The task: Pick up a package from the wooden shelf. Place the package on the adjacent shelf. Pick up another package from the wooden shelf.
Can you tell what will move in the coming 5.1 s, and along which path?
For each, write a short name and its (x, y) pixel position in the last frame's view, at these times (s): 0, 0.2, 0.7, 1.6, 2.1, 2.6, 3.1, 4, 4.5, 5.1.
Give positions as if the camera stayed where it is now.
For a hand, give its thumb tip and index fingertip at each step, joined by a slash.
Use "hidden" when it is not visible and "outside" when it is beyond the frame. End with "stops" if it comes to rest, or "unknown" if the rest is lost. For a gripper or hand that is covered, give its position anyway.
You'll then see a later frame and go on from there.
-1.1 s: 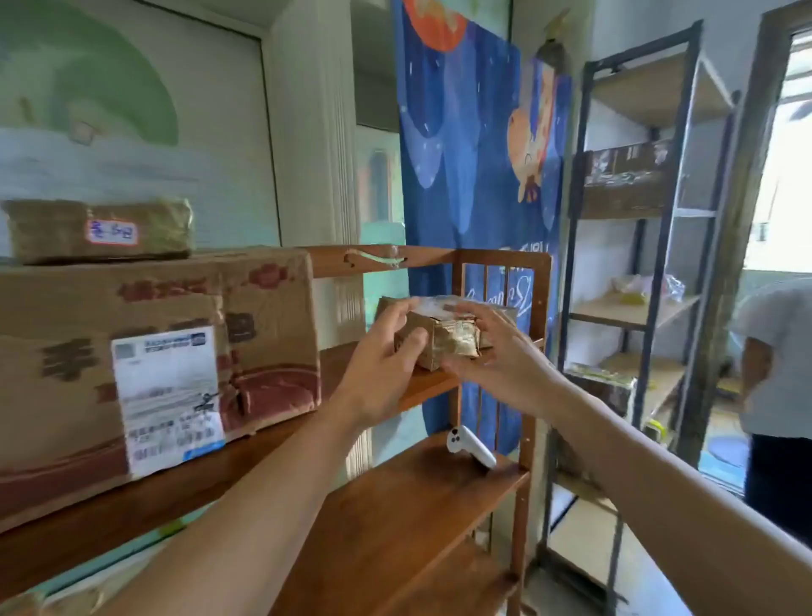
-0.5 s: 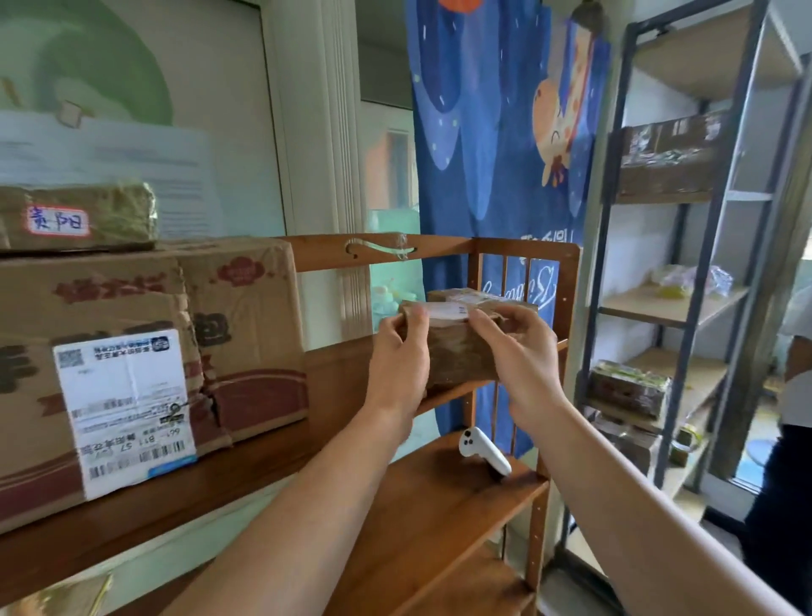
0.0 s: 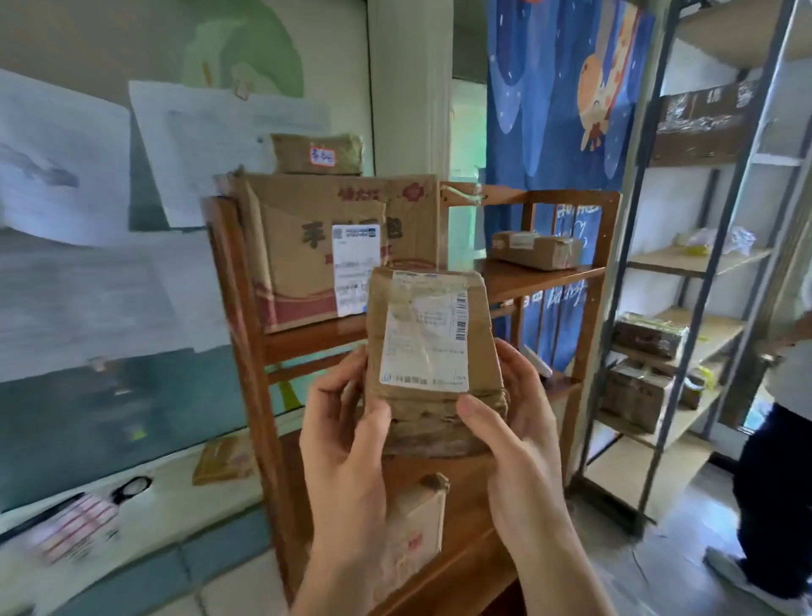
crumpled brown taped package: (431, 362) (270, 477) outside hidden hidden hidden hidden hidden hidden hidden
flat cardboard box with red-printed tape: (535, 250) (535, 250) (535, 250) (535, 250) (535, 250) (535, 250) (535, 250) (535, 250) (557, 235) (467, 270)
left hand: (377, 402)/(369, 363) (169, 612)/(156, 528) unknown
right hand: (459, 406)/(482, 347) (293, 588)/(341, 458) unknown

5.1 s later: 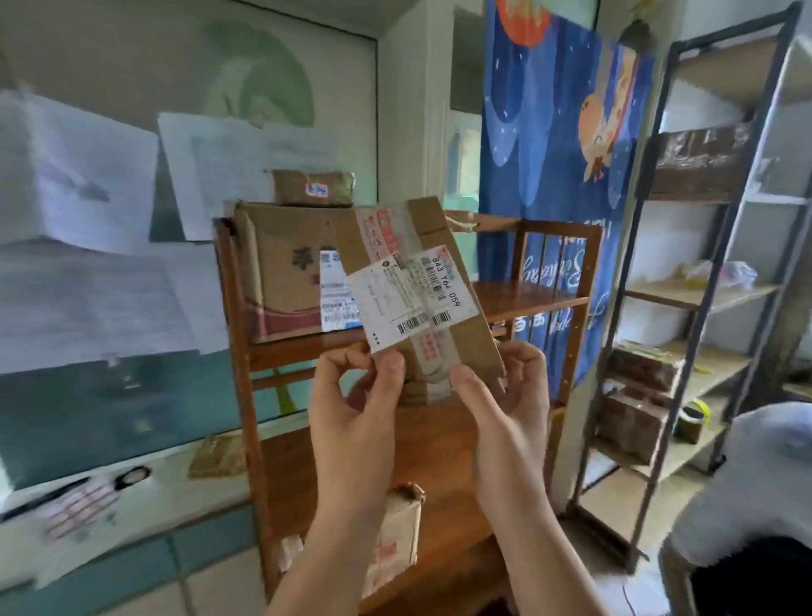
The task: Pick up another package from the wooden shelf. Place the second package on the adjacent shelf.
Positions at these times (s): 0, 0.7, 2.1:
flat cardboard box with red-printed tape: (419, 300) hidden outside

